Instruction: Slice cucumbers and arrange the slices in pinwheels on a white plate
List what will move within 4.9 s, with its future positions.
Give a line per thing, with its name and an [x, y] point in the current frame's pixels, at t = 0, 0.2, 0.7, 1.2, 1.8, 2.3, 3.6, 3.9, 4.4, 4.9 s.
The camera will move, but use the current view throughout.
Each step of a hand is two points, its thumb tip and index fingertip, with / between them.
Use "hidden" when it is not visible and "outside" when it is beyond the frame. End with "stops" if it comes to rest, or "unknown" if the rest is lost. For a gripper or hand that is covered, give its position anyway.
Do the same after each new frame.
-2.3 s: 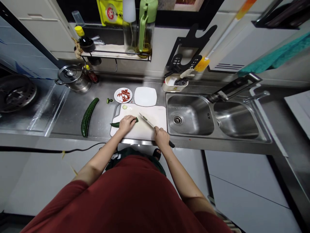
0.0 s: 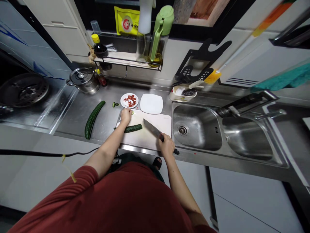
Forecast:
kitchen knife with black handle: [157, 133] [158, 133] [157, 129] [151, 129] [146, 127] [147, 128] [147, 135] [146, 134] stops
left hand: [131, 112]/[132, 112] [129, 112]/[130, 110] [134, 121]/[135, 119] [137, 126]/[137, 125] [139, 127]/[140, 126] stops
right hand: [161, 138]/[161, 134] [162, 138]/[161, 134] [161, 136]/[160, 134] [155, 135]/[154, 133] [150, 134]/[149, 133] [150, 134]/[150, 135] [152, 143]/[151, 142] [150, 141]/[150, 140] [149, 140]/[149, 140] [149, 139]/[148, 138]

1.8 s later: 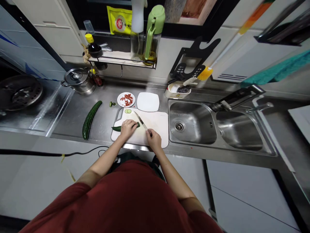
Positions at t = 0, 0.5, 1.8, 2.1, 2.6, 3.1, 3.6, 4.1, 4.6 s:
kitchen knife with black handle: [144, 125] [145, 125] [145, 133] [144, 131] [144, 131] [143, 129] [144, 131] [142, 128] [143, 132]
right hand: [148, 131]/[146, 130] [147, 131]/[147, 132] [150, 140]/[149, 139] [148, 138]/[148, 138] [147, 137]/[147, 137] [147, 136]/[146, 135] [147, 138]/[147, 137] [145, 134]/[144, 134] [148, 138]/[146, 138]

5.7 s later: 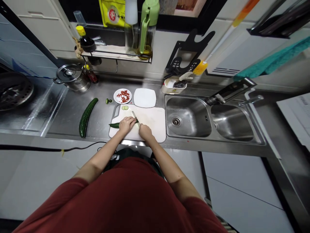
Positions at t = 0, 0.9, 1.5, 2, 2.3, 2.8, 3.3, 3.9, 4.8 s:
kitchen knife with black handle: [138, 123] [138, 123] [138, 123] [141, 129] [140, 127] [138, 122] [141, 128] [142, 131] [138, 123]
right hand: [142, 129]/[140, 128] [142, 130]/[141, 129] [142, 130]/[141, 129] [146, 138]/[145, 137] [144, 134]/[143, 133] [142, 129]/[141, 128] [145, 136]/[144, 135] [147, 139]/[146, 139] [142, 128]/[142, 127]

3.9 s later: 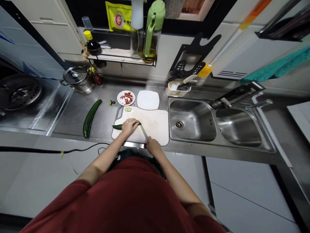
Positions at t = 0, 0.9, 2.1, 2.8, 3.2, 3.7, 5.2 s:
kitchen knife with black handle: [145, 133] [141, 125] [152, 129] [157, 128] [158, 128] [158, 127] [146, 123]
thin cucumber slice: hidden [141, 122] [142, 122] [135, 114] [132, 110] stops
right hand: [149, 141]/[149, 141] [145, 130]/[145, 129] [154, 132]/[154, 125] [162, 134]/[162, 129] [162, 134]/[163, 129] [163, 133]/[163, 129] [148, 129]/[148, 131]

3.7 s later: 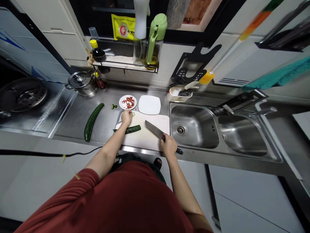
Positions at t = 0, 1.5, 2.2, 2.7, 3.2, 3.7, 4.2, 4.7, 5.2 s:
kitchen knife with black handle: [159, 133] [147, 127] [144, 129] [144, 130] [146, 135] [145, 133] [144, 133] [145, 134] [142, 131]
left hand: [131, 114]/[132, 113] [137, 126]/[137, 124] [138, 128]/[139, 127] stops
right hand: [163, 139]/[164, 135] [148, 134]/[149, 136] [148, 137]/[148, 136] [148, 138]/[147, 137] [150, 142]/[149, 142] [148, 140]/[148, 140] [148, 140]/[147, 140] [148, 141]/[148, 141] [146, 138]/[146, 137]

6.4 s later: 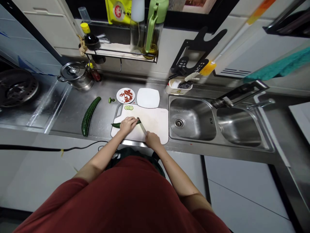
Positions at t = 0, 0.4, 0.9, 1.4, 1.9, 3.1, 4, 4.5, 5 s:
right hand: [148, 136]/[147, 136] [146, 132]/[144, 131] [147, 134]/[146, 134] [145, 131]/[144, 131] [147, 135]/[146, 135] [146, 134]/[145, 134] [147, 135]/[146, 135] [145, 131]/[143, 130] [147, 137]/[146, 136]

